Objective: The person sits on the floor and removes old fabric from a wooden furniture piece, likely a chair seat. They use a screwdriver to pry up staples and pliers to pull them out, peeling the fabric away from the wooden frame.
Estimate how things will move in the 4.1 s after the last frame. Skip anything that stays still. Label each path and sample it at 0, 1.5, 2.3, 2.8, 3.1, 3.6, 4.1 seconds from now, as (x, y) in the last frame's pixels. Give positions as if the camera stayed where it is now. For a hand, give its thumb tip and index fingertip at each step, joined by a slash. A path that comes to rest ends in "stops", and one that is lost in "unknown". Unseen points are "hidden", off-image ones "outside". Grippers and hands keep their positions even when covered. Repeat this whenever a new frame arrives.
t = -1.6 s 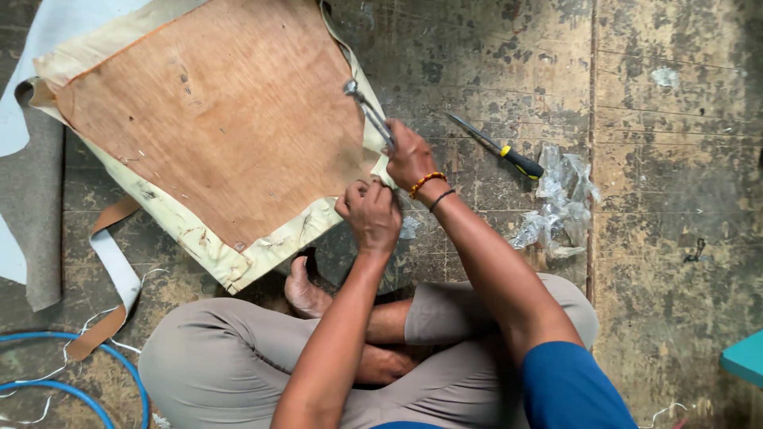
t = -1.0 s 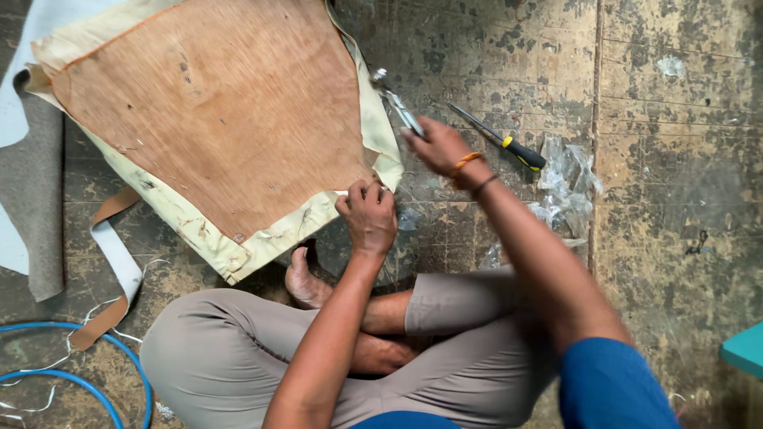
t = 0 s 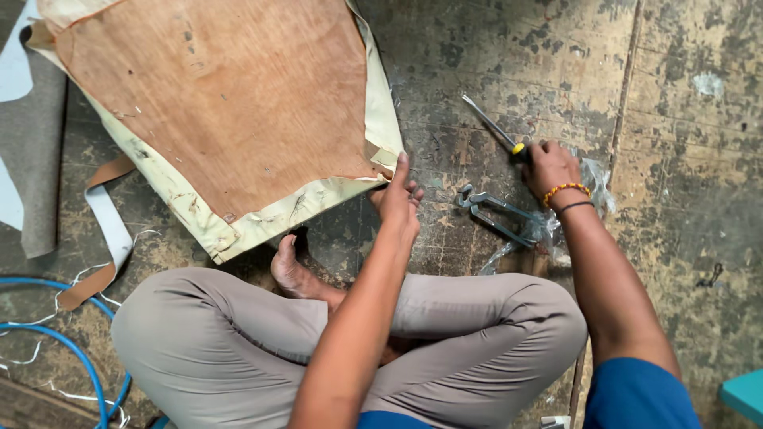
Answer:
plywood chair seat with cream fabric: (227, 89) (254, 116) (253, 113) (253, 107) (247, 100) (241, 119) (241, 119)
metal pincer pliers: (496, 214) (496, 214) (496, 214) (496, 214) (496, 214) (491, 211) (487, 194)
black and yellow screwdriver: (515, 147) (460, 201) (451, 203) (443, 204) (449, 203) (459, 261) (459, 261)
left hand: (404, 157)/(391, 164) (392, 166)/(379, 165) (390, 161)/(368, 160) (389, 163)/(368, 158) (389, 170)/(388, 170) (378, 270)/(363, 251) (386, 292)/(379, 275)
right hand: (514, 162)/(526, 143) (472, 219)/(466, 192) (453, 216)/(448, 193) (449, 208)/(435, 203) (460, 209)/(446, 201) (495, 232)/(506, 201) (507, 215)/(513, 210)

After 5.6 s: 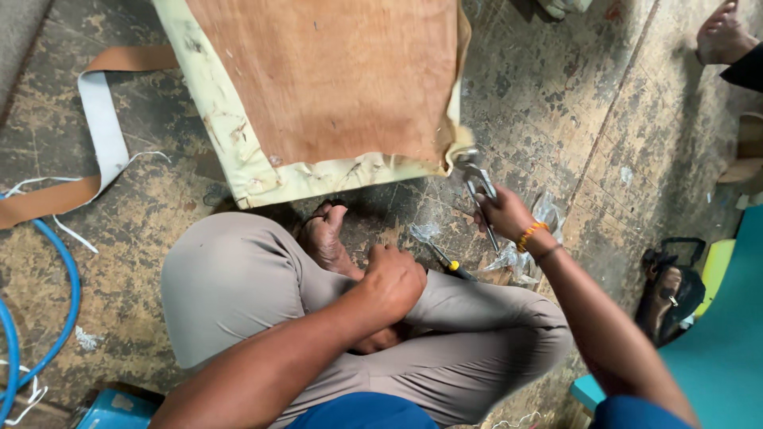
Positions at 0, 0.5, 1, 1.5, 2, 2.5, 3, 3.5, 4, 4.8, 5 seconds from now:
plywood chair seat with cream fabric: (324, 66) (324, 66) (324, 77) (334, 83) (341, 84) (337, 86) (332, 79) (334, 85) (336, 90) (338, 94) (343, 96)
metal pincer pliers: (480, 194) (453, 223) (441, 197) (432, 220) (442, 203) (437, 192) (454, 202) (452, 192) (444, 217) (434, 224) (447, 240)
left hand: (410, 277)/(407, 276) (252, 67)/(199, 23) (238, 138)/(229, 135) (238, 140)/(219, 135) (272, 174)/(257, 176) (297, 154)/(259, 143) (431, 157)/(399, 145) (405, 147)/(377, 148) (408, 154)/(382, 149) (405, 150)/(375, 144) (391, 138)/(391, 144)
right hand: (475, 199)/(472, 200) (458, 229)/(449, 224) (434, 198)/(432, 198) (427, 224)/(421, 214) (446, 214)/(434, 194) (442, 204)/(435, 194) (451, 207)/(444, 187) (442, 193)/(437, 188) (445, 222)/(435, 202) (434, 238)/(426, 215) (448, 248)/(441, 232)

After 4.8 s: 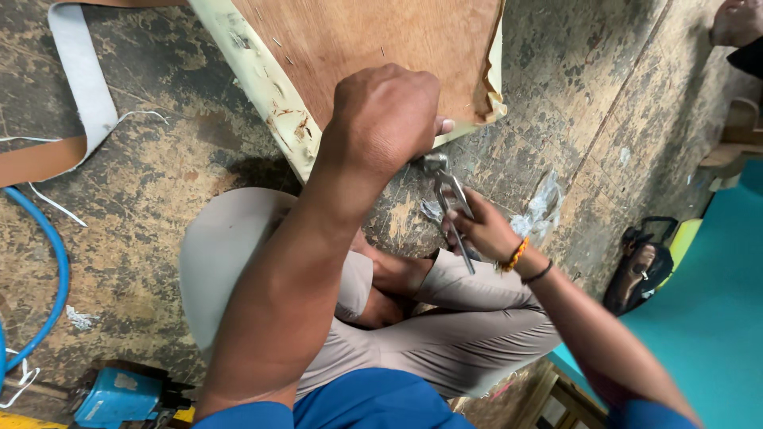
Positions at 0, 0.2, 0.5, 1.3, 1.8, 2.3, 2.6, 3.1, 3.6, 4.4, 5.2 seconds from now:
plywood chair seat with cream fabric: (358, 52) (362, 56) (356, 62) (355, 64) (357, 65) (357, 64) (357, 65) (359, 66) (364, 73) stops
metal pincer pliers: (451, 203) (461, 219) (448, 200) (459, 182) (434, 210) (437, 223) (425, 220) (427, 195) (411, 215) (406, 213) (409, 203)
left hand: (445, 128)/(411, 118) (423, 111)/(421, 117) (411, 117)/(414, 124) (410, 111)/(413, 117) (403, 111)/(406, 120) (403, 128)/(410, 123) (397, 123)/(404, 121) (404, 105)/(407, 110) (402, 111)/(399, 119) (406, 102)/(408, 111) (419, 48)/(421, 49)
right hand: (451, 217)/(442, 192) (463, 228)/(454, 209) (457, 214)/(442, 188) (443, 186)/(433, 170) (430, 225)/(425, 199) (448, 244)/(430, 210) (438, 242)/(414, 208) (424, 202)/(406, 181) (415, 235)/(406, 203) (414, 235)/(404, 197) (405, 208)/(392, 183)

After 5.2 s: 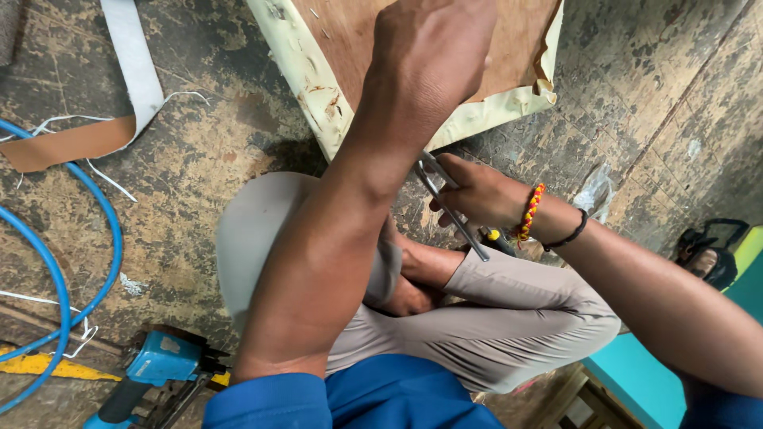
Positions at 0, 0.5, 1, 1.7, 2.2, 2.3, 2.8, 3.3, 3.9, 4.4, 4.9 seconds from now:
plywood chair seat with cream fabric: (405, 52) (392, 59) (392, 56) (391, 62) (437, 68) (443, 65) (478, 87) (529, 41) (485, 67) (499, 59) (499, 59)
metal pincer pliers: (444, 194) (438, 210) (440, 194) (454, 207) (542, 159) (547, 156) (541, 156) (543, 145) (533, 158) stops
black and yellow screwdriver: (492, 235) (492, 235) (492, 235) (492, 235) (492, 235) (492, 235) (492, 235) (492, 235) (492, 235) (519, 199) (466, 244)
left hand: (467, 28)/(470, 29) (451, 44)/(456, 52) (452, 35)/(458, 40) (443, 31)/(450, 44) (382, 129)/(386, 127) (374, 136)/(376, 128) (358, 138)/(356, 137) (423, 121)/(445, 112) (429, 106)/(428, 96) (452, 211)/(444, 196) (461, 163)/(463, 169)
right hand: (440, 199)/(427, 172) (442, 229)/(435, 202) (447, 203)/(437, 165) (456, 232)/(454, 205) (524, 165)/(530, 166) (525, 161)/(527, 168) (522, 170)/(525, 172) (517, 154)/(534, 152) (481, 190)/(491, 185) (501, 195)/(507, 194) (452, 238)/(460, 236)

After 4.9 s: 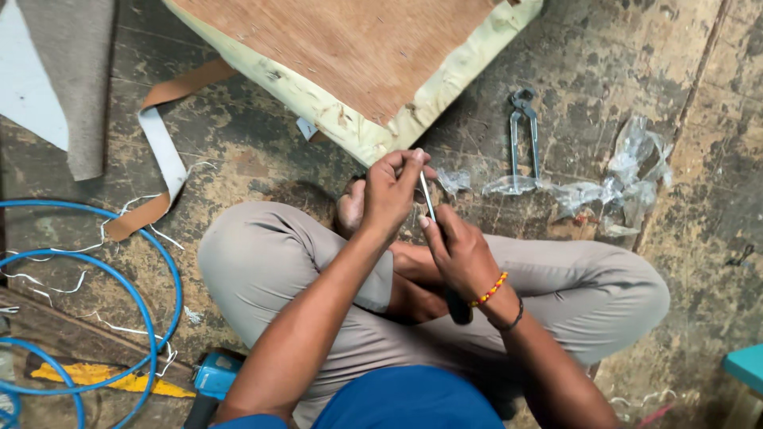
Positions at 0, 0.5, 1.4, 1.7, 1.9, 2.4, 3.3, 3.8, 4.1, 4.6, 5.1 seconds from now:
plywood chair seat with cream fabric: (352, 42) (352, 42) (366, 49) (364, 47) (362, 55) (365, 58) (357, 49) (371, 36) (370, 41) (360, 45) (352, 49)
black and yellow screwdriver: (435, 226) (464, 255) (434, 224) (435, 220) (426, 229) (424, 222) (437, 236) (424, 107) (417, 112) (429, 223) (410, 236)
left hand: (418, 155)/(427, 160) (436, 189)/(439, 199) (399, 165)/(353, 167) (400, 153)/(370, 147) (397, 161)/(368, 155) (397, 156)/(370, 151) (367, 156)/(330, 123) (374, 144)/(374, 144) (354, 171)/(355, 167) (353, 154)/(332, 139) (341, 129)/(323, 121)
right hand: (427, 226)/(437, 223) (451, 247)/(445, 239) (443, 240)/(430, 215) (448, 234)/(433, 210) (436, 244)/(428, 217) (430, 235)/(430, 203) (437, 254)/(437, 226) (391, 125)/(431, 106) (382, 126)/(422, 107) (417, 238)/(432, 220) (406, 253)/(416, 228)

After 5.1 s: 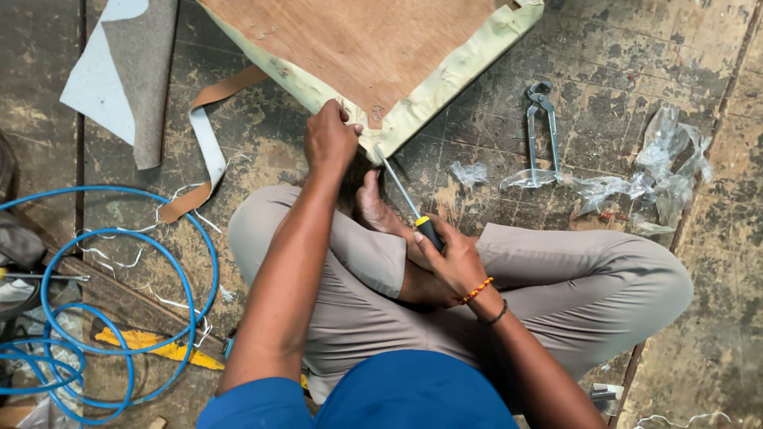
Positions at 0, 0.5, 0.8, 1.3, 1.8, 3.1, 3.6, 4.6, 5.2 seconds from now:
plywood chair seat with cream fabric: (364, 42) (367, 45) (367, 44) (361, 48) (355, 55) (358, 59) (358, 42) (365, 53) (360, 53)
black and yellow screwdriver: (422, 220) (426, 214) (430, 221) (429, 221) (423, 218) (408, 225) (410, 220) (417, 212) (406, 220)
left hand: (361, 123)/(345, 116) (381, 143)/(356, 112) (371, 140)/(377, 127) (373, 142)/(381, 134) (358, 144)/(369, 128) (349, 90)/(337, 109) (346, 87)/(321, 103) (372, 115)/(358, 127) (369, 119)/(361, 125)
right hand: (420, 238)/(431, 216) (427, 235)/(437, 204) (428, 238)/(439, 211) (427, 240)/(438, 215) (422, 234)/(431, 207) (404, 240)/(400, 227) (424, 230)/(403, 226) (422, 226)/(419, 202) (404, 234)/(407, 209)

